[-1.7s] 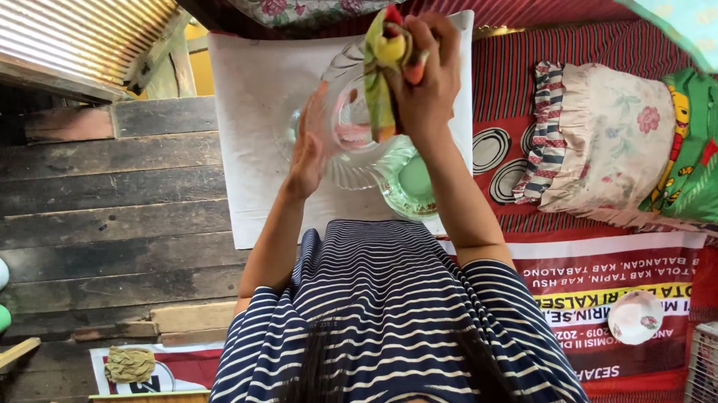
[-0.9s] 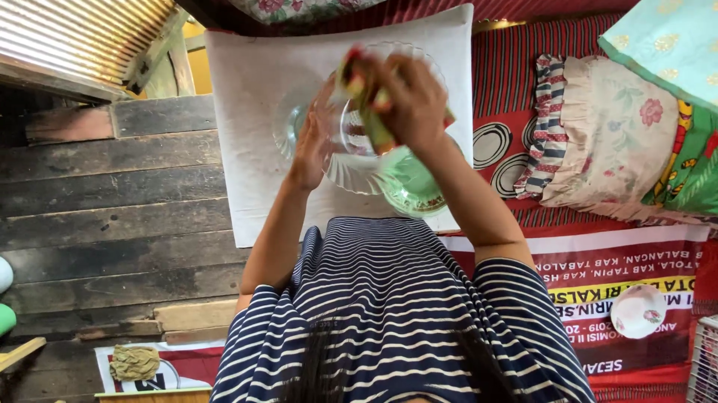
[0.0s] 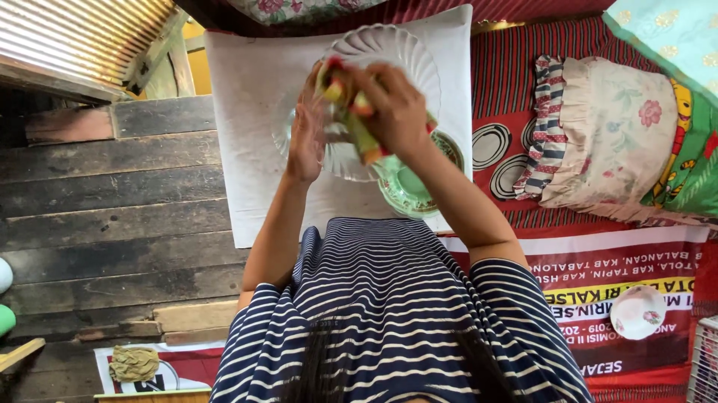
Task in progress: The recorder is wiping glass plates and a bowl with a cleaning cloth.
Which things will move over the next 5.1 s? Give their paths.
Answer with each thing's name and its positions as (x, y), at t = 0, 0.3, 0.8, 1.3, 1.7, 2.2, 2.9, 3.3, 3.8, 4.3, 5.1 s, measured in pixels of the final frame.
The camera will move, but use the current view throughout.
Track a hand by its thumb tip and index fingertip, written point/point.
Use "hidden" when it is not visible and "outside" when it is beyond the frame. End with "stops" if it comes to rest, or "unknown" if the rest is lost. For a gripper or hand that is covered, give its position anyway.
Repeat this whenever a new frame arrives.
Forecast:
yellow, green and red checked cloth: (351, 106) (384, 58) (355, 103) (350, 103) (351, 103) (398, 59) (365, 77) (357, 97) (394, 67) (375, 77) (357, 157)
clear swirl-fluted glass plate: (376, 103) (375, 103) (378, 95) (378, 93) (372, 89) (375, 97) (374, 98) (370, 95) (365, 91) (373, 88) (365, 86)
left hand: (296, 106)/(314, 66) (313, 125)/(311, 78) (307, 93)/(327, 65) (302, 101)/(326, 71) (294, 105)/(316, 60) (327, 136)/(317, 91) (297, 110)/(315, 69) (293, 112)/(306, 71) (296, 113)/(302, 71) (302, 112)/(306, 69) (289, 86)/(311, 53)
right hand: (359, 108)/(351, 69) (384, 50)/(405, 8) (360, 106)/(355, 66) (363, 93)/(364, 55) (359, 95)/(362, 54) (396, 47)/(427, 6) (369, 80)/(372, 40) (364, 93)/(367, 58) (399, 68)/(409, 31) (376, 76)/(393, 47) (345, 186)/(337, 129)

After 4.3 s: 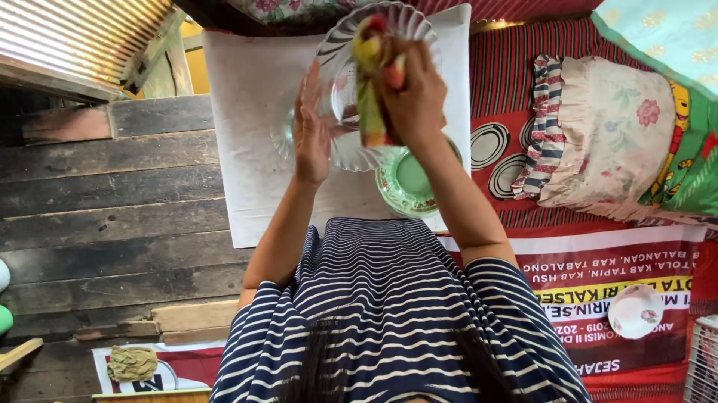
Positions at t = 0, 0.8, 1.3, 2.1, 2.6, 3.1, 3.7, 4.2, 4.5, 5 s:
yellow, green and red checked cloth: (375, 76) (357, 157) (424, 116) (350, 116) (361, 103) (413, 68) (395, 80) (397, 74) (354, 131) (333, 137)
clear swirl-fluted glass plate: (372, 87) (365, 86) (355, 81) (372, 102) (371, 105) (361, 114) (367, 98) (363, 103) (362, 88) (356, 68)
left hand: (302, 112)/(305, 69) (289, 86)/(310, 53) (310, 81)/(310, 57) (313, 98)/(316, 82) (318, 99)/(321, 87) (294, 105)/(297, 94) (307, 86)/(319, 85) (303, 91)/(314, 91) (292, 93)/(305, 90) (286, 93)/(295, 86)
right hand: (375, 76)/(393, 46) (345, 185)/(336, 128) (402, 143)/(417, 95) (348, 115)/(349, 81) (358, 103)/(369, 70) (413, 42)/(427, 16) (398, 79)/(409, 45) (389, 62)/(412, 35) (356, 133)/(358, 96) (344, 143)/(337, 110)

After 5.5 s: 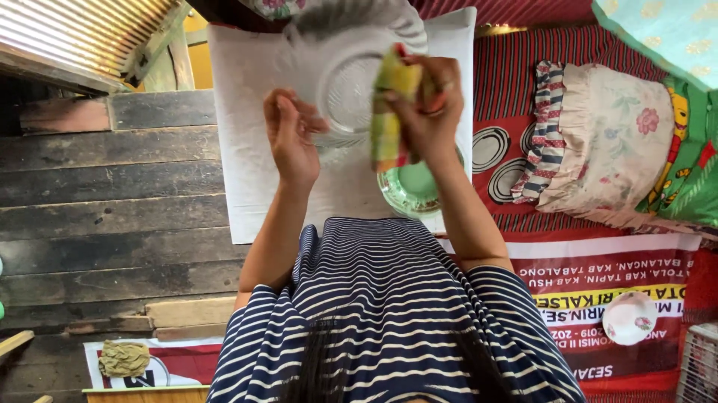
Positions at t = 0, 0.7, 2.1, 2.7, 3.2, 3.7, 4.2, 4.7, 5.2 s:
yellow, green and red checked cloth: (396, 103) (483, 189) (480, 169) (471, 165) (374, 121) (379, 72) (370, 75) (369, 75) (383, 64)
clear swirl-fluted glass plate: (357, 81) (419, 166) (422, 177) stops
clear green-tinted glass plate: (314, 123) (314, 123) (314, 123) (313, 117) (340, 112) (348, 118) (361, 119) (366, 121) (372, 113)
left hand: (281, 104)/(291, 94) (399, 206)/(418, 212) (294, 140)/(271, 130) (279, 118)/(274, 116) (293, 97)/(298, 80) (306, 97)/(314, 78) (309, 105)/(318, 84) (326, 97)/(332, 67) (321, 103)/(326, 71)
right hand: (386, 95)/(405, 66) (476, 172)/(474, 158) (487, 147)/(497, 137) (477, 142)/(481, 136) (375, 111)/(390, 78) (377, 69)/(382, 31) (367, 72)/(373, 34) (368, 78)/(373, 36) (386, 49)/(400, 11)

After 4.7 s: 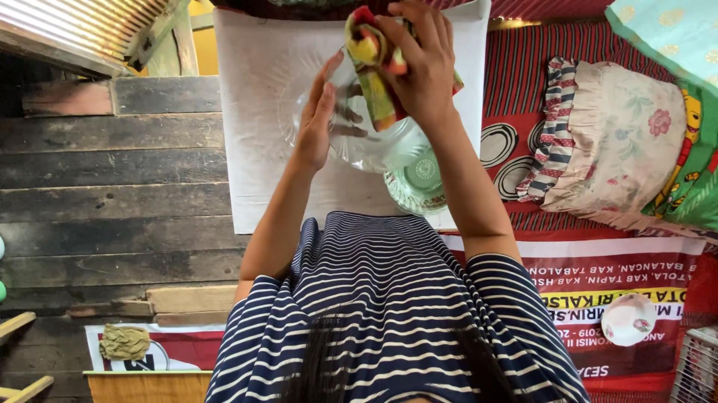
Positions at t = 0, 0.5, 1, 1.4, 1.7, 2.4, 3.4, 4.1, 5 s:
yellow, green and red checked cloth: (374, 65) (388, 55) (382, 61) (379, 65) (352, 110) (370, 73) (379, 67) (373, 83) (382, 65)
clear green-tinted glass plate: (370, 106) (377, 98) (375, 98) (374, 97) (378, 85) (372, 106) stops
left hand: (329, 87)/(336, 56) (324, 93)/(330, 61) (321, 91)/(328, 58) (320, 91)/(328, 60) (312, 90)/(315, 64) (322, 89)/(337, 61) (316, 90)/(336, 64) (309, 92)/(329, 66) (312, 94)/(329, 64)
right hand: (373, 69)/(379, 24) (392, 40)/outside (385, 52)/(402, 4) (379, 65)/(384, 27) (357, 110)/(353, 61) (366, 72)/(367, 26) (384, 63)/(396, 21) (377, 68)/(393, 31) (382, 65)/(392, 22)

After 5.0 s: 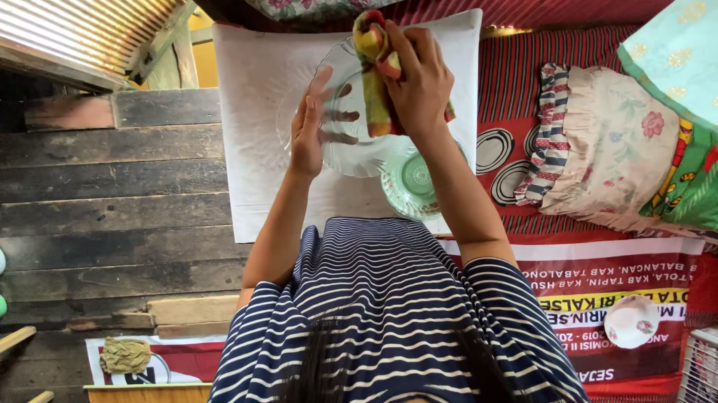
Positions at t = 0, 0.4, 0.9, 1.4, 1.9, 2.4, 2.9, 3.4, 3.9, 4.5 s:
yellow, green and red checked cloth: (377, 69) (373, 83) (375, 80) (362, 89) (363, 80) (364, 88) (362, 93) (384, 79) (378, 71) (363, 101)
clear green-tinted glass plate: (368, 105) (372, 102) (367, 118) (375, 112) (373, 111) (372, 109) (370, 106) (379, 115) (368, 112) (374, 110)
left hand: (309, 99)/(325, 69) (311, 98)/(325, 69) (328, 98)/(335, 63) (311, 100)/(332, 71) (308, 99)/(328, 69) (304, 102)/(325, 69) (300, 103)/(318, 71) (325, 101)/(340, 70) (315, 103)/(334, 73) (306, 101)/(330, 71)
right hand: (377, 69)/(386, 27) (372, 78)/(372, 38) (367, 76)/(373, 33) (361, 92)/(357, 50) (365, 85)/(363, 42) (364, 93)/(360, 49) (356, 100)/(355, 60) (387, 68)/(384, 27) (379, 75)/(386, 30) (370, 90)/(377, 53)

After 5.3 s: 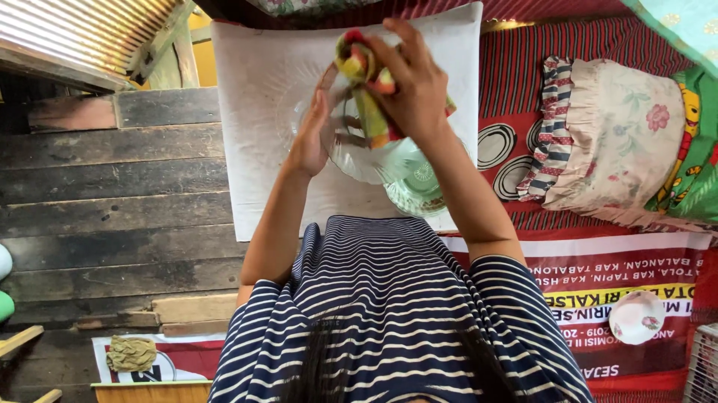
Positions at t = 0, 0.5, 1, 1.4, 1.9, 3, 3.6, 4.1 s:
yellow, green and red checked cloth: (366, 84) (377, 71) (382, 73) (386, 69) (378, 84) (373, 104) (390, 94) (346, 136)
left hand: (318, 91)/(339, 62) (310, 100)/(326, 66) (305, 99)/(321, 63) (309, 104)/(321, 67) (309, 102)/(335, 66) (305, 118)/(326, 82) (324, 135)/(330, 98) (304, 108)/(317, 81)
right hand: (363, 83)/(371, 37) (379, 65)/(393, 22) (387, 68)/(396, 28) (389, 64)/(399, 27) (379, 82)/(384, 40) (370, 96)/(385, 56) (387, 86)/(409, 49) (349, 134)/(342, 96)

